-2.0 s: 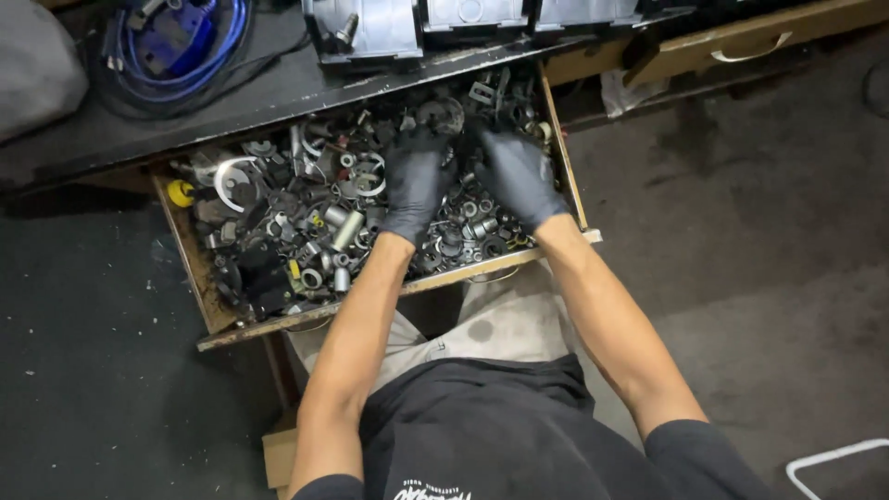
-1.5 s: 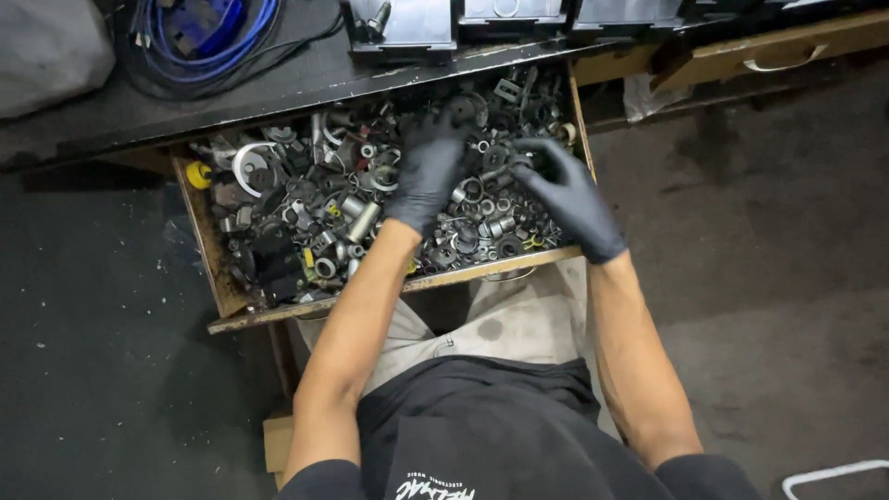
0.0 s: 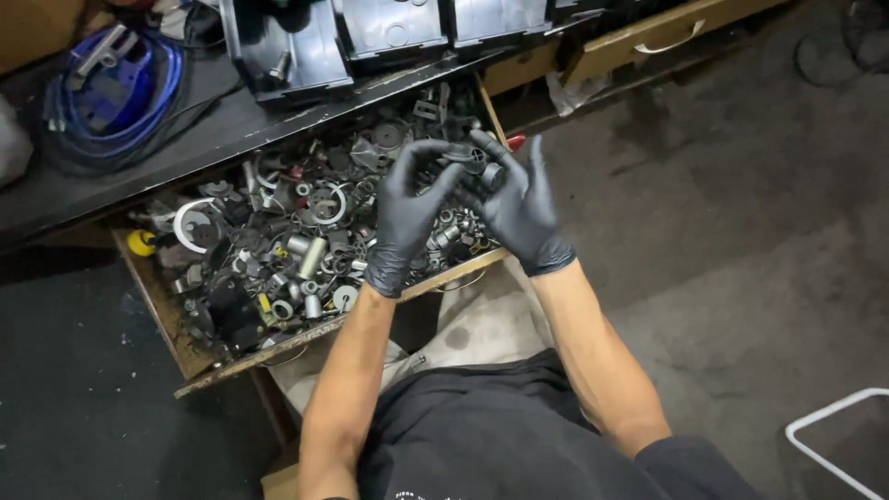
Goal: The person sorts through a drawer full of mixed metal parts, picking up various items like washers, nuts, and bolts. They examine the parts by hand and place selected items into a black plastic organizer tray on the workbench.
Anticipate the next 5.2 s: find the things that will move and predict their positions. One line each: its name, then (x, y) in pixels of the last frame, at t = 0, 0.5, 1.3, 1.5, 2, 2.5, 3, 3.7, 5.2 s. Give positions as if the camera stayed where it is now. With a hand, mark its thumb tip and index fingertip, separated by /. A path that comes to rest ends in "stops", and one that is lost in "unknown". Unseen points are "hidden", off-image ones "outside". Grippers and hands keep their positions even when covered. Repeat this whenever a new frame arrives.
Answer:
spoked metal ring: (474, 157) hidden hidden hidden (578, 156) (588, 182) hidden hidden hidden
round gray bushing: (493, 175) (516, 167) (553, 154) (564, 153) (665, 121) (618, 158) (610, 127) hidden hidden
left hand: (457, 164)/(445, 142) (508, 203)/(516, 159) (557, 184)/(535, 116) (572, 187)/(548, 109) (573, 174)/(576, 151) (574, 205)/(575, 193) (602, 189)/(621, 167) (462, 258)/(458, 214) (398, 229)/(371, 178)
right hand: (540, 134)/(472, 132) (506, 166)/(497, 150) (559, 152)/(575, 142) (565, 155)/(592, 147) (668, 128)/(687, 120) (632, 161)/(640, 143) (615, 137)/(612, 128) outside (432, 124)/(428, 107)

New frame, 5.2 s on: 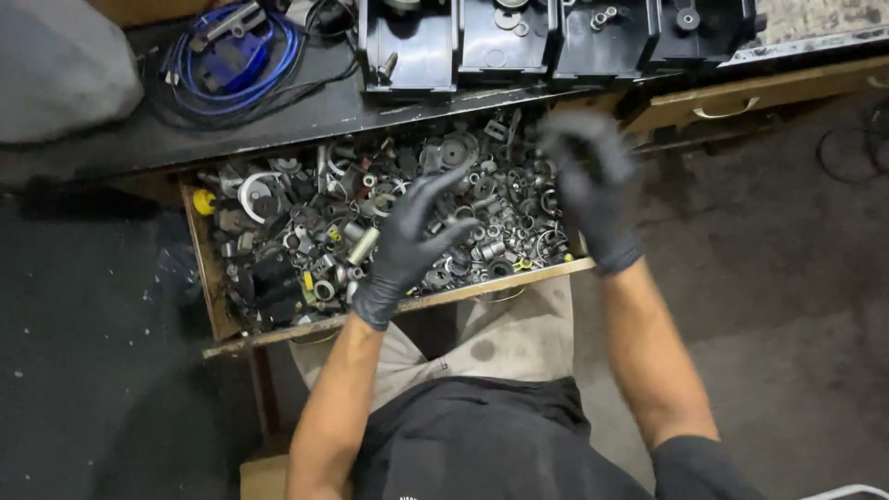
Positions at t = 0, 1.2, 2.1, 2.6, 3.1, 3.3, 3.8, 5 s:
silver hex bolt: hidden (488, 224) (482, 199) (517, 219) (523, 234) (507, 237) hidden (446, 38)
thin metal washer: hidden hidden (474, 199) (510, 219) (514, 234) hidden hidden (502, 54)
left hand: (478, 225)/(467, 173) (511, 241)/(496, 211) (484, 215)/(475, 189) (514, 234)/(512, 204) (513, 239)/(515, 220) (506, 232)/(508, 228) (392, 233)/(379, 207) (495, 259)/(493, 208)
right hand: (543, 133)/(546, 117) (504, 218)/(502, 203) (609, 81)/(625, 39) (509, 233)/(517, 186) (514, 253)/(528, 219) (506, 251)/(511, 225) (458, 84)/(465, 39) (480, 265)/(476, 246)

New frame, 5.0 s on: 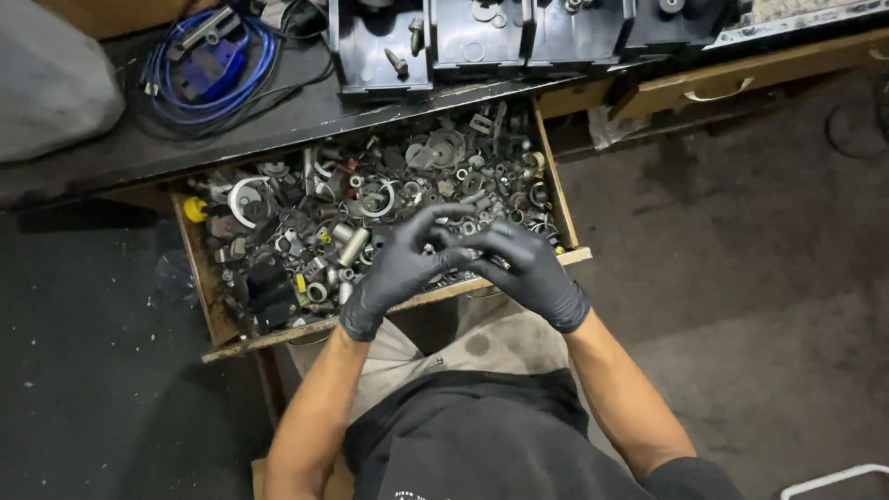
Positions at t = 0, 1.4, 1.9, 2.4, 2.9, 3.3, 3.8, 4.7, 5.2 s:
left hand: (474, 257)/(470, 206) (432, 245)/(419, 222) (452, 246)/(447, 213) (488, 159)/(492, 153) (493, 181)/(489, 175) (485, 171)/(485, 165) (465, 185)/(456, 192) (443, 190)/(441, 198) (435, 177)/(435, 172)
right hand: (460, 263)/(454, 245) (689, 24)/(696, 11) (542, 200)/(541, 183) (584, 208)/(583, 194) (565, 210)/(563, 195) (540, 204)/(538, 186) (494, 195)/(494, 198) (503, 188)/(505, 193) (552, 155)/(552, 133)

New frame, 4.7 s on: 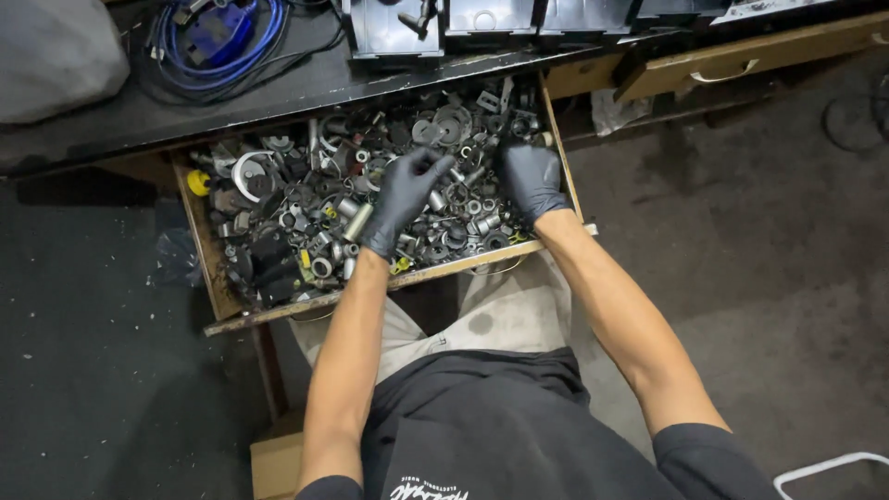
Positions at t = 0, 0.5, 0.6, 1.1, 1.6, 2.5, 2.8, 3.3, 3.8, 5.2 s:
flanged metal sleeve: hidden hidden hidden hidden hidden hidden hidden (494, 189) (638, 88) hidden
left hand: (452, 160)/(449, 169) (443, 149)/(443, 144) (450, 148)/(448, 140) (486, 166)/(470, 164) (457, 157)/(461, 144) (465, 170)/(465, 173) (489, 192)/(488, 161) (506, 202)/(514, 174) (508, 210)/(495, 139) (467, 205)/(474, 174)
right hand: (509, 165)/(511, 170) (563, 123)/(563, 100) (636, 69)/(640, 45) (559, 124)/(567, 93) (481, 156)/(479, 161) (519, 169)/(512, 148) (492, 173)/(487, 158) (507, 199)/(501, 165) (628, 96)/(627, 95) (661, 47)/outside

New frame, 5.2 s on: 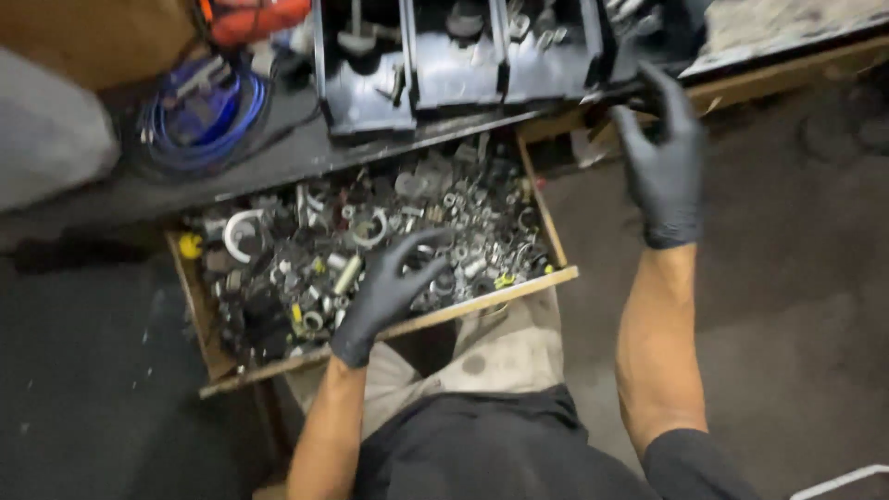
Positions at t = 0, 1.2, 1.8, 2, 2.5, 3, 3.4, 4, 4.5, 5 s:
dark bolt: hidden (480, 262) (343, 82) stops
left hand: (446, 262)/(451, 231) (487, 269)/(465, 209) (348, 271)/(342, 248) (389, 248)/(397, 223) (406, 213)/(411, 211) (352, 109)/(362, 79) (418, 214)/(422, 205) (447, 207)/(441, 198) (469, 237)/(464, 213) (440, 216)/(447, 199)
right hand: (618, 109)/(636, 64) (491, 282)/(501, 251) (389, 136)/(384, 90) (448, 188)/(441, 168) (444, 221)/(435, 203) (477, 223)/(471, 215) (487, 219)/(480, 207) (468, 225)/(467, 197) (546, 178)/(544, 162) (629, 125)/(630, 97)

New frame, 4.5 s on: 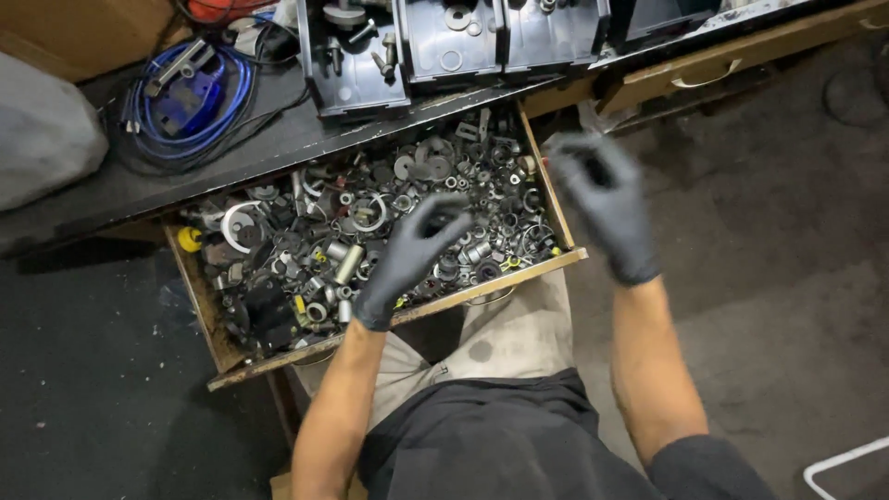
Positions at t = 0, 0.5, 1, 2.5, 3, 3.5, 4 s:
left hand: (475, 224)/(468, 198) (443, 201)/(450, 183) (486, 196)/(486, 180) (463, 185)/(458, 174) (448, 203)/(437, 177) (479, 205)/(478, 182) (443, 169)/(447, 150)
right hand: (554, 158)/(552, 141) (645, 95)/(645, 63) (508, 191)/(509, 167) (490, 189)/(491, 194) (490, 185)/(489, 189) (497, 176)/(476, 172) unknown

